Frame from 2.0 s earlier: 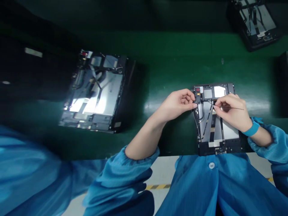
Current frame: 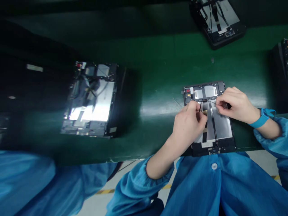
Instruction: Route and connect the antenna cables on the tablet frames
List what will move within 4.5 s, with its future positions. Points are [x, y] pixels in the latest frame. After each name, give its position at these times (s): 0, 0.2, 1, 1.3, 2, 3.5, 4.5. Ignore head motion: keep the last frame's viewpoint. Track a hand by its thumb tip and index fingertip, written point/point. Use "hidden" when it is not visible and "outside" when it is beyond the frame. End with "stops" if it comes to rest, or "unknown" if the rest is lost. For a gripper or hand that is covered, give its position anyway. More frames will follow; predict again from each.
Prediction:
thin black antenna cable: [209, 101] [209, 101] [217, 99] [219, 99] [222, 96] [209, 98] [209, 99]
thin light gray antenna cable: [178, 104] [178, 104] [178, 104] [178, 104] [178, 104] [190, 122] [190, 130]
left hand: [198, 114]/[199, 113] [200, 113]/[198, 111] [212, 100]/[213, 100] [216, 98]/[217, 100] [223, 97]/[224, 97] [180, 112]/[184, 114] [195, 133]/[191, 113]
right hand: [220, 104]/[218, 107] [222, 102]/[223, 103] [223, 99]/[227, 96] [223, 100]/[229, 95] [223, 97]/[234, 91] [217, 97]/[219, 90] [198, 123]/[198, 129]

